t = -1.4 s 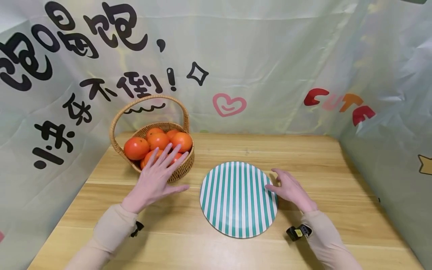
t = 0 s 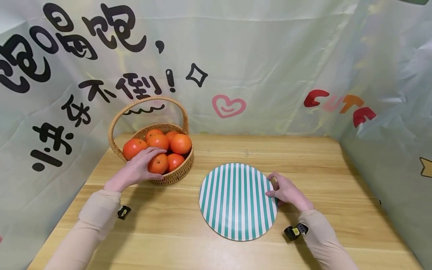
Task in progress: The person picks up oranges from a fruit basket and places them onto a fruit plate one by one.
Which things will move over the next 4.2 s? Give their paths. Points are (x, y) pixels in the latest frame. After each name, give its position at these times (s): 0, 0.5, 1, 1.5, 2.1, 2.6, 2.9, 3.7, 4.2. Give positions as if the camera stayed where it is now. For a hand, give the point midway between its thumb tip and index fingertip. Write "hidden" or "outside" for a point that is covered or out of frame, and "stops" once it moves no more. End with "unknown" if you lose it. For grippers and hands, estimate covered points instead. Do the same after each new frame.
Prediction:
small orange: (157, 163) (157, 161) (172, 159) (195, 163) (215, 168) (222, 171) (224, 172) stops
left hand: (168, 165) (169, 162) (182, 159) (205, 163) (225, 167) (231, 170) (233, 171) stops

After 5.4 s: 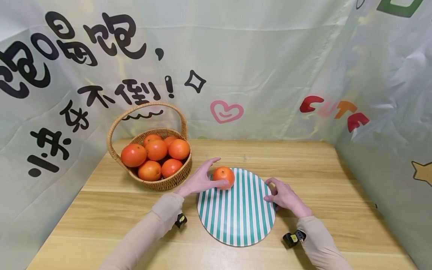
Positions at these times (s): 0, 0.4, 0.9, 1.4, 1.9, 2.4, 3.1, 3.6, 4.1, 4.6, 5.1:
reddish orange: (134, 155) (134, 155) (134, 155) (135, 155) (137, 154) (138, 153) (140, 146) (152, 145) (171, 153) (184, 165) (198, 176)
left hand: (228, 170) (212, 154) (183, 139) (157, 143) (150, 147) (149, 149) (149, 146) (159, 143) (181, 152) (193, 163) (206, 176)

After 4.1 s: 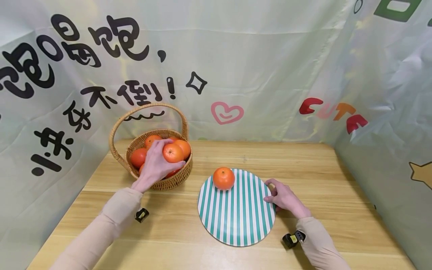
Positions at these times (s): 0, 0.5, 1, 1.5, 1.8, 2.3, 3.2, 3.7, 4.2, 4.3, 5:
reddish orange: (173, 153) (186, 164) (199, 176) (206, 185) (208, 188) (210, 191) (211, 192) stops
left hand: (182, 152) (194, 163) (207, 176) (216, 186) (218, 190) (220, 192) (221, 192) (222, 195) (223, 196) (223, 196) (220, 190)

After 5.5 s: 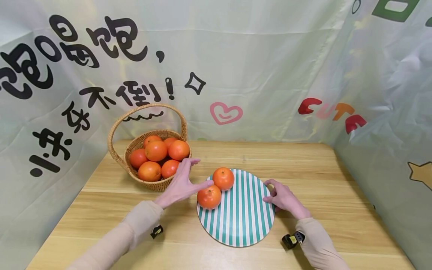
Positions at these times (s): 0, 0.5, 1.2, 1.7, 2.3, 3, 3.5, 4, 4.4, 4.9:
large orange: (156, 151) (156, 151) (156, 151) (156, 151) (158, 150) (158, 150) (157, 150) (155, 147) (167, 146) (194, 153)
left hand: (209, 172) (185, 148) (163, 141) (162, 143) (165, 147) (163, 149) (161, 148) (159, 147) (174, 145) (200, 153)

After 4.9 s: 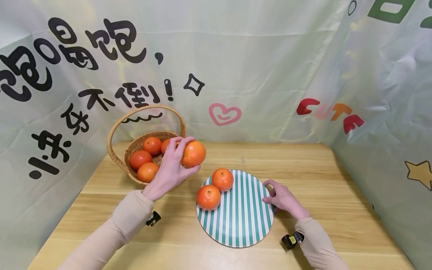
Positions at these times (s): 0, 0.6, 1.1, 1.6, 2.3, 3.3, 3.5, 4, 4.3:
large orange: (193, 154) (212, 171) (225, 195) (230, 209) (229, 215) (225, 217) stops
left hand: (200, 153) (220, 172) (234, 197) (236, 212) (235, 218) (231, 218) stops

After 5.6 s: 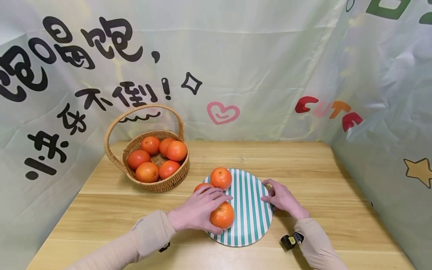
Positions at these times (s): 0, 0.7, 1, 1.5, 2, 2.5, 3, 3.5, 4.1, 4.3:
left hand: (230, 216) (231, 206) (228, 198) (218, 179) (194, 152) (185, 149) stops

